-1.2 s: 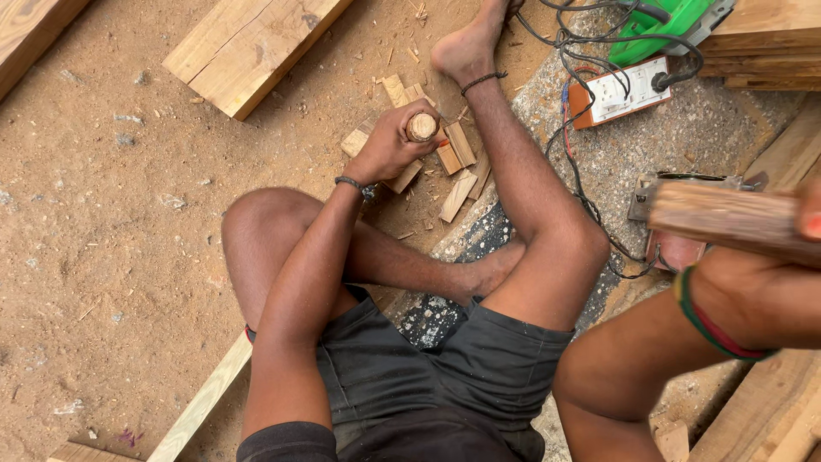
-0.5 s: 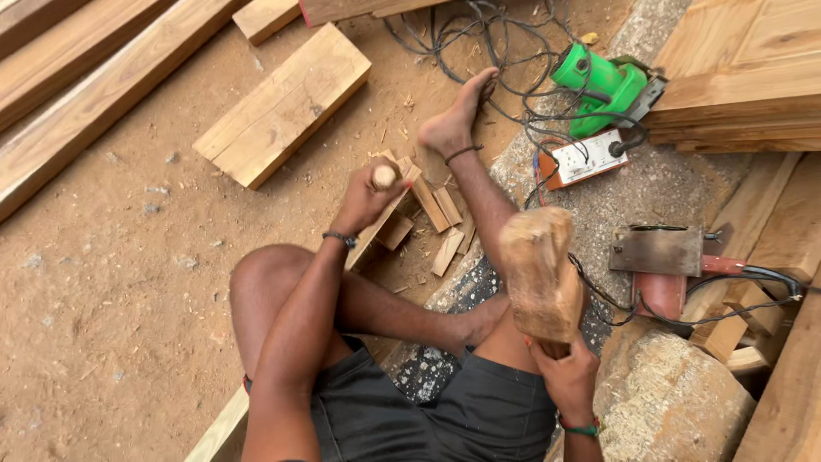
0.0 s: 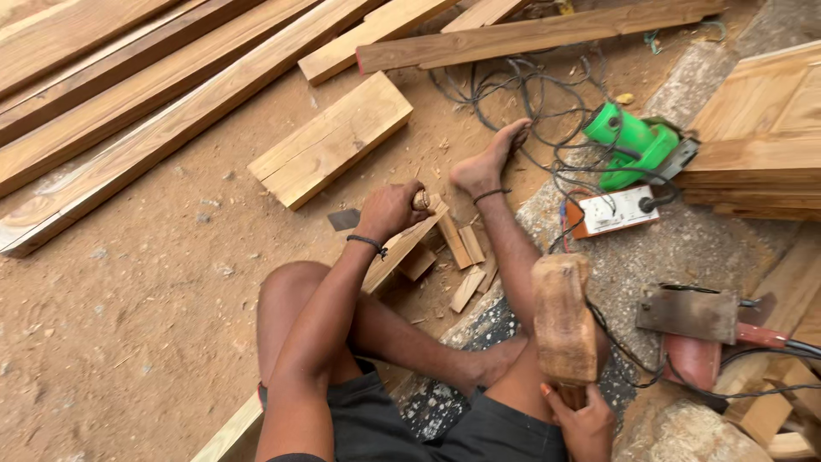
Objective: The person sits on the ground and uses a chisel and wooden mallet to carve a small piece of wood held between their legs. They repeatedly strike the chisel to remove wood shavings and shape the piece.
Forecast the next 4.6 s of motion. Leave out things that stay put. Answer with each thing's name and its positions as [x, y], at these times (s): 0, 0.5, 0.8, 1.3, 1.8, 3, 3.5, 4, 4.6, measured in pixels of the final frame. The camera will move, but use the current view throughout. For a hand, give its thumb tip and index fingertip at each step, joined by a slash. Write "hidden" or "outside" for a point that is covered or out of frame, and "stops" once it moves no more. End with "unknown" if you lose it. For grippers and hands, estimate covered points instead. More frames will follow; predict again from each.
wooden-handled chisel: [389, 209] [378, 234] [370, 238] [401, 217] [426, 199] [441, 216] [441, 215] [444, 211] [446, 209]
wooden mallet: [564, 327] [569, 323] [589, 321] [607, 332] [615, 337] [618, 325] [619, 321] stops
left hand: [432, 214]/[418, 191] [414, 221]/[409, 227] [408, 223]/[405, 229] [439, 223]/[420, 212] [451, 214]/[441, 208] [461, 237]/[453, 222] [458, 234]/[450, 225] [458, 231]/[452, 221] [461, 228]/[455, 219]
right hand: [546, 387]/[566, 383] [552, 382]/[563, 377] [561, 379]/[567, 382] [573, 381]/[572, 379] [574, 384]/[574, 386] [580, 372]/[581, 374] stops

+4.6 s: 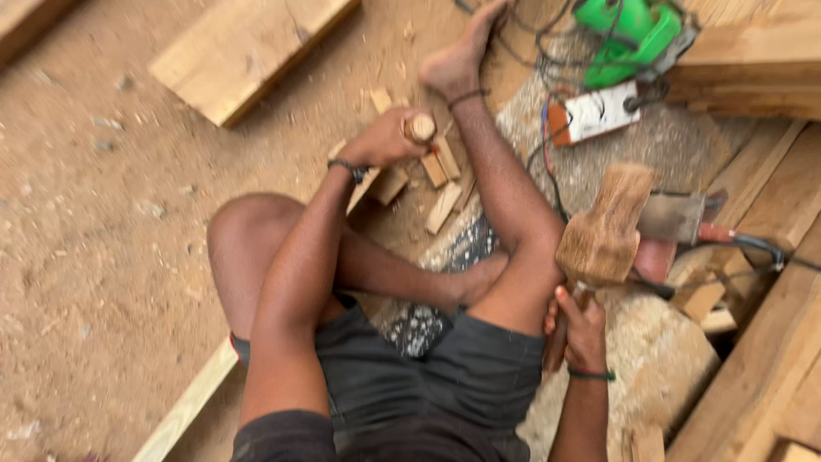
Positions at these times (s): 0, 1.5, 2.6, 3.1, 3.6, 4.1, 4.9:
wooden-handled chisel: [418, 130] [415, 139] [418, 146] [410, 134] [410, 142] [402, 134] [404, 133]
wooden mallet: [600, 239] [653, 172] [539, 214] [597, 210] [608, 210] [671, 214] [678, 214]
right hand: [558, 290]/[560, 292] [543, 216]/[556, 213] [497, 279]/[509, 268] [527, 276]/[541, 285] [529, 273]/[545, 277] [545, 262]/[558, 258] [550, 255]/[568, 248]

